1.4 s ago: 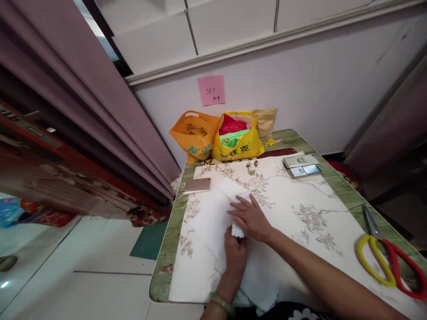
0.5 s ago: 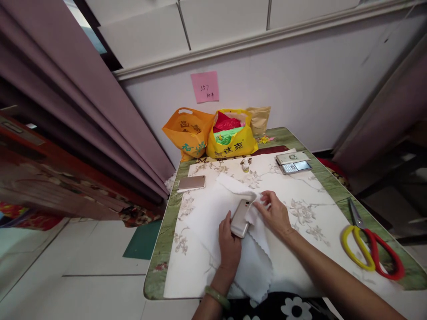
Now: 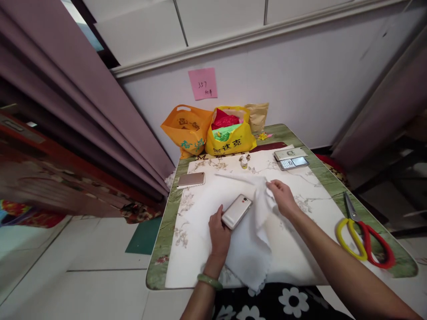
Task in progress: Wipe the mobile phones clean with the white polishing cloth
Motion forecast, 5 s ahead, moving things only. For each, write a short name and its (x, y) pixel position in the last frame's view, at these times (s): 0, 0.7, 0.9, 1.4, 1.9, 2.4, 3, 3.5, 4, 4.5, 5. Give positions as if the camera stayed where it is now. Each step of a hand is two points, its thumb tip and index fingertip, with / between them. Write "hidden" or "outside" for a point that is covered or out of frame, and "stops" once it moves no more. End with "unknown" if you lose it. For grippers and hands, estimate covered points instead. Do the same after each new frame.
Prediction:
white polishing cloth: (240, 231) (232, 226) (232, 225) (232, 226) (234, 228) (238, 228) (238, 227) (236, 230) (240, 231) stops
silver keypad phone: (237, 212) (232, 218) (230, 220) (226, 225) (232, 218) (236, 214) (231, 206) (231, 209) (238, 208) (228, 198) (243, 215)
left hand: (224, 224)/(222, 207) (228, 235)/(215, 216) (231, 232)/(212, 214) (231, 232)/(211, 215) (231, 231)/(211, 215) (232, 233)/(223, 222) (223, 224)/(223, 214) (226, 224)/(227, 215) (240, 203)/(241, 205) (226, 192)/(228, 191) (242, 202)/(242, 198)
right hand: (267, 183)/(269, 188) (227, 230)/(221, 214) (228, 245)/(220, 217) (234, 240)/(227, 215) (232, 231)/(230, 207) (256, 201)/(252, 194) (260, 197)/(255, 191) (242, 195)/(236, 193) (245, 185)/(239, 190) (243, 208)/(237, 198) (249, 183)/(248, 173)

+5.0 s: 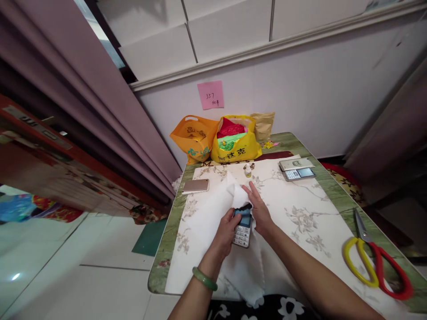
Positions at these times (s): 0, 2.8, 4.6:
silver keypad phone: (243, 227) (231, 234) (232, 205)
left hand: (242, 214)/(243, 209) (227, 209)/(234, 202) (230, 202)/(225, 199)
right hand: (250, 194)/(250, 183) (224, 224)/(218, 205) (247, 199)/(245, 204)

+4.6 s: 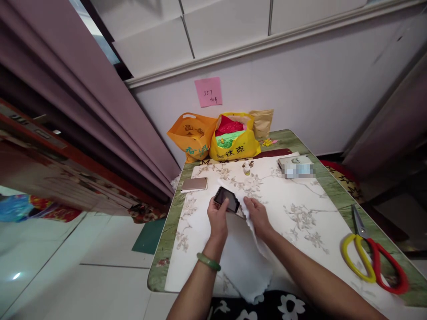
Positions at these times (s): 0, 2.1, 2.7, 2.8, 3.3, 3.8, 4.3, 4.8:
white polishing cloth: (239, 238) (235, 241) (239, 239) (247, 234) (232, 236) (235, 242) stops
silver keypad phone: (231, 203) hidden (229, 217) (230, 216) (231, 220) (232, 225) (231, 209) (221, 193)
right hand: (246, 196)/(244, 202) (219, 229)/(216, 210) (271, 193)/(266, 195) (285, 194)/(275, 197) (217, 231)/(213, 212) (226, 197)/(229, 190) (238, 192)/(236, 196) (238, 201)/(234, 206)

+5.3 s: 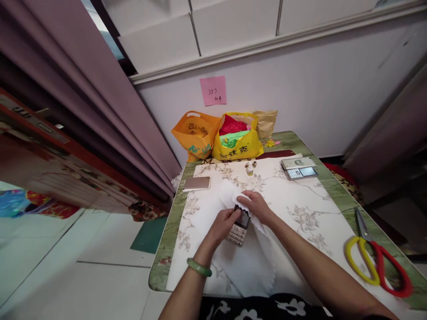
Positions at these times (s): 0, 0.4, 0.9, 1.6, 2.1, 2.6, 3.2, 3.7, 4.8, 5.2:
white polishing cloth: (242, 244) (240, 241) (248, 238) (239, 239) (237, 240) (246, 242) (244, 233) (239, 227) stops
silver keypad phone: (238, 227) (234, 196) (233, 212) hidden hidden (237, 217) (234, 210) (271, 206) (305, 181) (306, 186)
left hand: (240, 211)/(241, 219) (234, 195)/(235, 207) (228, 203)/(232, 210) (223, 228)/(223, 217) (222, 230)/(224, 217) (237, 227)/(230, 212) (238, 213)/(228, 205) (283, 228)/(261, 201) (238, 231)/(236, 219) (223, 220)/(222, 212)
right hand: (240, 196)/(240, 199) (244, 198)/(239, 201) (288, 194)/(275, 194) (229, 233)/(223, 216) (234, 231)/(227, 215) (260, 208)/(259, 197) (260, 211)/(256, 206) (276, 213)/(265, 211) (308, 189)/(301, 186) (302, 197)/(298, 193)

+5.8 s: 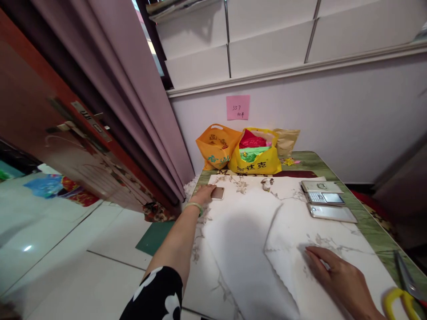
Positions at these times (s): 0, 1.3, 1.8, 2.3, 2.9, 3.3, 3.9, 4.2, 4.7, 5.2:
white polishing cloth: (250, 253) (269, 259) (268, 260) (254, 260) (249, 260) (254, 260) stops
rose-gold smartphone: (213, 192) (252, 230) (255, 234) (249, 239) (247, 244) (251, 237) (252, 235) (252, 234) (248, 244) (249, 246)
left hand: (210, 199)/(218, 188) (254, 235)/(248, 224) (254, 252)/(239, 224) (252, 253)/(234, 228) stops
right hand: (311, 256)/(308, 251) (304, 229)/(308, 229) (312, 232)/(316, 238) (254, 251)/(248, 238) (253, 255)/(248, 231) (252, 245)/(251, 224) (253, 241)/(251, 222) (254, 240)/(251, 221) (254, 246)/(249, 226) (252, 249)/(246, 228)

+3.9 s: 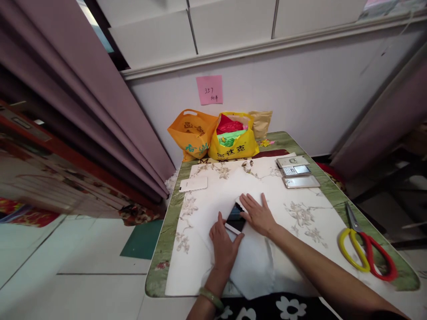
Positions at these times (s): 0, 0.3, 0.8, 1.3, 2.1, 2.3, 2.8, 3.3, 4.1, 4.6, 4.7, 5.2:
rose-gold smartphone: (237, 217) (237, 216) (234, 226) (235, 227) (237, 229) (237, 228) (238, 225) (243, 220) (240, 219) (237, 218) (237, 218) (239, 225)
left hand: (239, 234)/(220, 215) (239, 234)/(221, 214) (240, 234)/(220, 215) (239, 233)/(221, 215) (241, 236)/(224, 214) (240, 235)/(225, 214) (242, 236)/(225, 214) (242, 236)/(230, 217) (239, 229)/(236, 231) (239, 228)/(237, 229) (240, 230)/(238, 226) (241, 233)/(240, 226)
right hand: (239, 222)/(235, 205) (239, 221)/(235, 204) (239, 226)/(233, 209) (238, 230)/(231, 212) (253, 204)/(249, 198) (237, 225)/(231, 212) (242, 216)/(237, 202) (252, 207)/(248, 198) (238, 223)/(230, 210) (240, 219)/(233, 206) (245, 211)/(239, 198) (244, 216)/(234, 207)

